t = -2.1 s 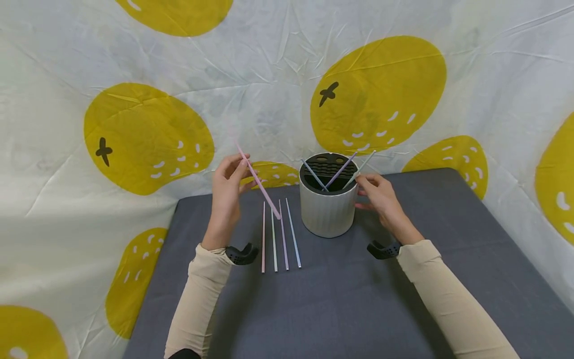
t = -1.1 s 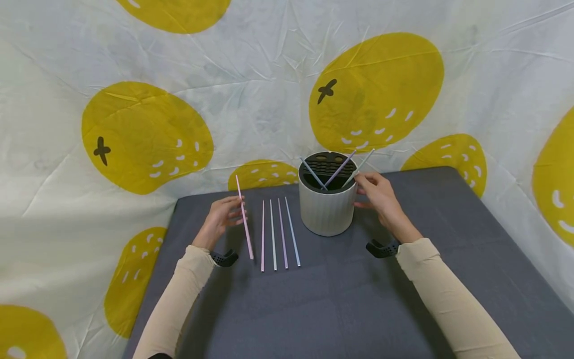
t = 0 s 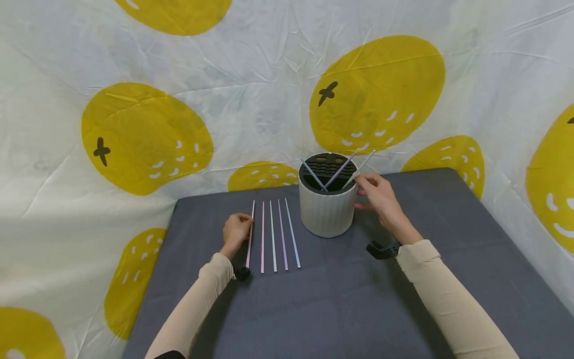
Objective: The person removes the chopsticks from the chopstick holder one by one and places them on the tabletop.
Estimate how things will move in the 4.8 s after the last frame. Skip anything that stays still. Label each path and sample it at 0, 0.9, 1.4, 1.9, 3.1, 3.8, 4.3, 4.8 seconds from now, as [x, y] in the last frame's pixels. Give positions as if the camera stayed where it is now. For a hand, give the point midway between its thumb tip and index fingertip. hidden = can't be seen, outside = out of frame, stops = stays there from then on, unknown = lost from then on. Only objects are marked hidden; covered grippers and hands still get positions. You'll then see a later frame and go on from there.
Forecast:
blue chopstick: [316, 177] [316, 177] [316, 177] [316, 177] [313, 175] [288, 170] [275, 178] [260, 201]
left hand: [257, 220] [259, 216] [291, 191] [321, 174] [319, 168] [292, 159] [282, 161] [266, 172]

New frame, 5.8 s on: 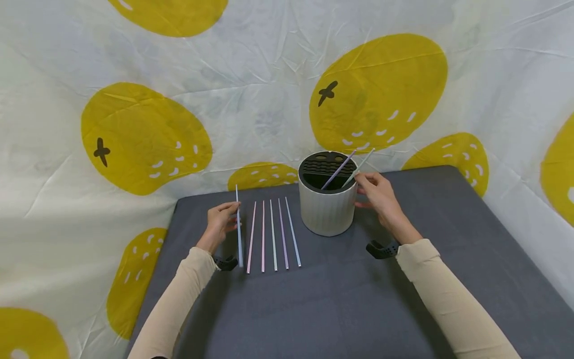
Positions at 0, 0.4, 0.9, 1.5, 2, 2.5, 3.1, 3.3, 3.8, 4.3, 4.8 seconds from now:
blue chopstick: [239, 225] [236, 232] [243, 238] [239, 238] [237, 240] [236, 241] [232, 243] stops
purple chopstick: [338, 170] [338, 170] [338, 170] [338, 170] [338, 170] [338, 170] [338, 170] [338, 170] [338, 163] [327, 170] [292, 182]
left hand: [243, 203] [239, 211] [248, 217] [245, 219] [244, 218] [275, 193] [333, 172] [344, 172] [342, 168] [335, 171] [300, 179]

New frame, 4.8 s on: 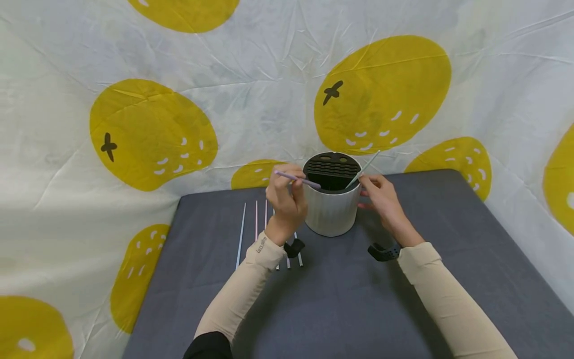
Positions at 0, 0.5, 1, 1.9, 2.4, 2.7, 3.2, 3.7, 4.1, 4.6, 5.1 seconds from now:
purple chopstick: [298, 179] [278, 181] [255, 196] [231, 226] [228, 236] stops
left hand: [306, 176] [283, 171] [259, 178] [236, 211] [234, 223] [235, 223] [235, 222] [256, 202] [291, 181] [340, 169] [369, 170]

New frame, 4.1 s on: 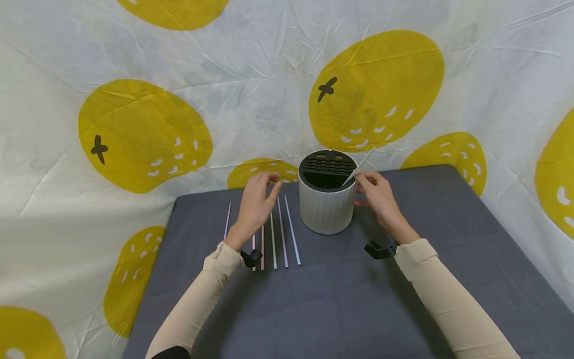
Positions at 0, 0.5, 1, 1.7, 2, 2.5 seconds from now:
pale green chopstick: [358, 168] [358, 168] [360, 165] [352, 155] [338, 144] [295, 136]
left hand: [286, 180] [335, 167] [364, 167] [360, 152] [342, 138] [297, 124]

